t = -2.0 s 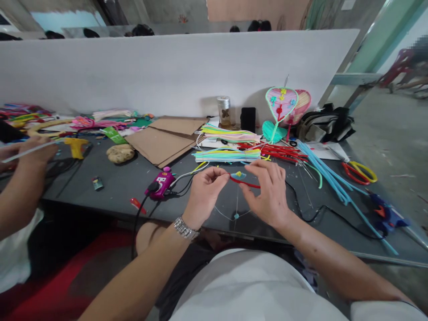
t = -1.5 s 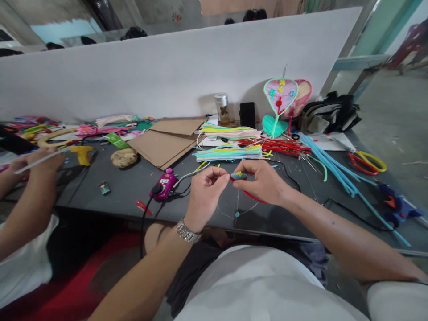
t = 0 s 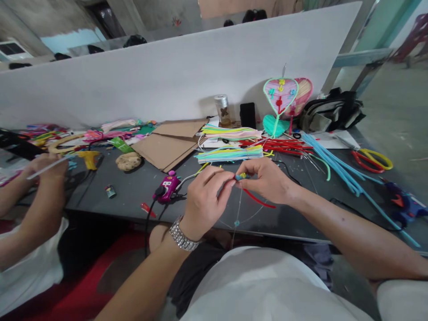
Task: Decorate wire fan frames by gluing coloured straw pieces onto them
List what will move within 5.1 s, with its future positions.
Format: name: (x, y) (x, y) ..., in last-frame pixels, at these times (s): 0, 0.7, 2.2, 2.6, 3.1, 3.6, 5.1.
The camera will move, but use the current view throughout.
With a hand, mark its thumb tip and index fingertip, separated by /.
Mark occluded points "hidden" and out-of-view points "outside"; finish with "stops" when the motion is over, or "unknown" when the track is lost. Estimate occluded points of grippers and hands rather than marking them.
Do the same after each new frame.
wire fan frame: (239, 202) (235, 197) (229, 195) (224, 199) (221, 200) (223, 200) (224, 206)
red fuzzy straw piece: (253, 197) (235, 182) (232, 177) (229, 178) (228, 180) (234, 176) (230, 196)
left hand: (231, 181)/(235, 177) (229, 176)/(224, 181) (235, 178)/(225, 177) (232, 179)/(226, 175) (225, 182)/(224, 178) (225, 179)/(225, 174) (228, 197)/(229, 196)
right hand: (237, 183)/(237, 185) (242, 185)/(238, 173) (237, 176)/(235, 181) (235, 176)/(235, 181) (231, 175)/(235, 182) (237, 175)/(237, 177) (231, 196)/(234, 194)

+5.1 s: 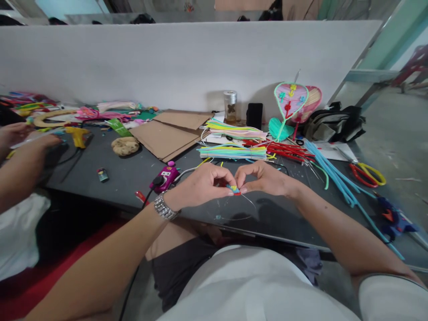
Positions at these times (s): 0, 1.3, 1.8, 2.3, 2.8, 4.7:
wire fan frame: (229, 203) (254, 186) (253, 190) (251, 202) (252, 206) (257, 201)
red fuzzy straw piece: (237, 193) (235, 168) (230, 192) (233, 200) (236, 204) (238, 202)
blue hot glue gun: (395, 218) (395, 218) (395, 218) (395, 218) (395, 218) (416, 213)
left hand: (234, 194)/(235, 194) (240, 173)/(237, 170) (232, 189)/(231, 187) (235, 196)/(234, 195) (237, 197)/(235, 196) (242, 197)/(237, 195)
right hand: (238, 194)/(240, 192) (240, 182)/(238, 187) (240, 202)/(237, 203) (237, 203)/(240, 206) (234, 191)/(237, 193) (417, 210)/(412, 210)

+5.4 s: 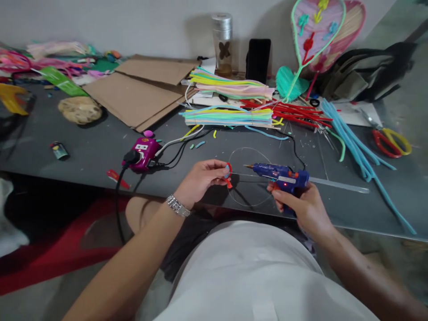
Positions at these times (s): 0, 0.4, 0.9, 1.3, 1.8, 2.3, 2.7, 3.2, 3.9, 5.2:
blue hot glue gun: (282, 178) (271, 181) (258, 184) (255, 185) (254, 184) (254, 184) (254, 185) stops
right hand: (271, 189)/(273, 189) (259, 190)/(261, 194) (252, 192)/(257, 192) (250, 193)/(255, 191) (250, 191)/(255, 190) stops

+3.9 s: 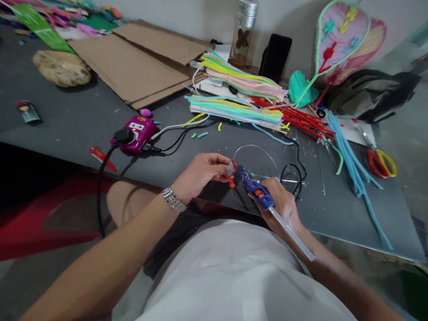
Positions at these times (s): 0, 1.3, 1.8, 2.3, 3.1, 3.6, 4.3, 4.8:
blue hot glue gun: (255, 189) (256, 189) (263, 198) (255, 197) (250, 202) (250, 204) (271, 188) (270, 179)
right hand: (257, 195)/(258, 195) (255, 193)/(258, 193) (260, 203)/(263, 203) (258, 202)/(259, 203) (260, 199)/(257, 204) (258, 198)/(258, 203) (264, 197)/(265, 196) (261, 188)/(259, 190)

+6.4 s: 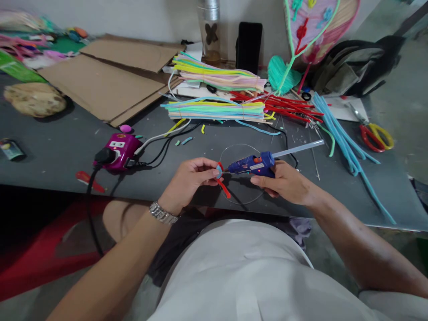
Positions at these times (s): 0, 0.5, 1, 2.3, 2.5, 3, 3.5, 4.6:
red fuzzy straw piece: (221, 183) (221, 182) (220, 179) (209, 180) (207, 178) (206, 180) stops
blue hot glue gun: (255, 166) (255, 163) (269, 174) (246, 177) (242, 176) stops
left hand: (224, 171)/(219, 169) (224, 171)/(219, 168) (220, 173)/(218, 170) (212, 179)/(212, 181) (210, 177)/(212, 179) (209, 180)/(209, 183) stops
right hand: (248, 179)/(267, 189) (250, 175)/(266, 186) (260, 185)/(265, 197) (241, 187)/(248, 194) (238, 186)/(246, 194) (235, 186)/(240, 190) (235, 186)/(243, 192) (236, 185)/(247, 195)

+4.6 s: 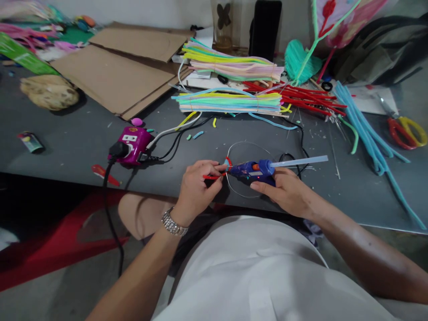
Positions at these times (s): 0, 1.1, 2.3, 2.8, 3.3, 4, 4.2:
red fuzzy straw piece: (217, 177) (217, 177) (221, 173) (222, 167) (225, 164) (231, 165) (232, 167)
blue hot glue gun: (255, 171) (253, 173) (366, 160) (376, 185) (380, 192) stops
left hand: (220, 177)/(221, 180) (219, 177)/(220, 181) (223, 176)/(225, 174) (226, 170)/(227, 170) (228, 169)/(225, 171) (223, 167)/(225, 168) (220, 169)/(225, 168)
right hand: (251, 182)/(262, 193) (251, 183)/(256, 188) (346, 169)/(348, 167) (366, 189)/(364, 190) (396, 201)/(406, 213) (229, 160)/(234, 162) (236, 160)/(238, 161)

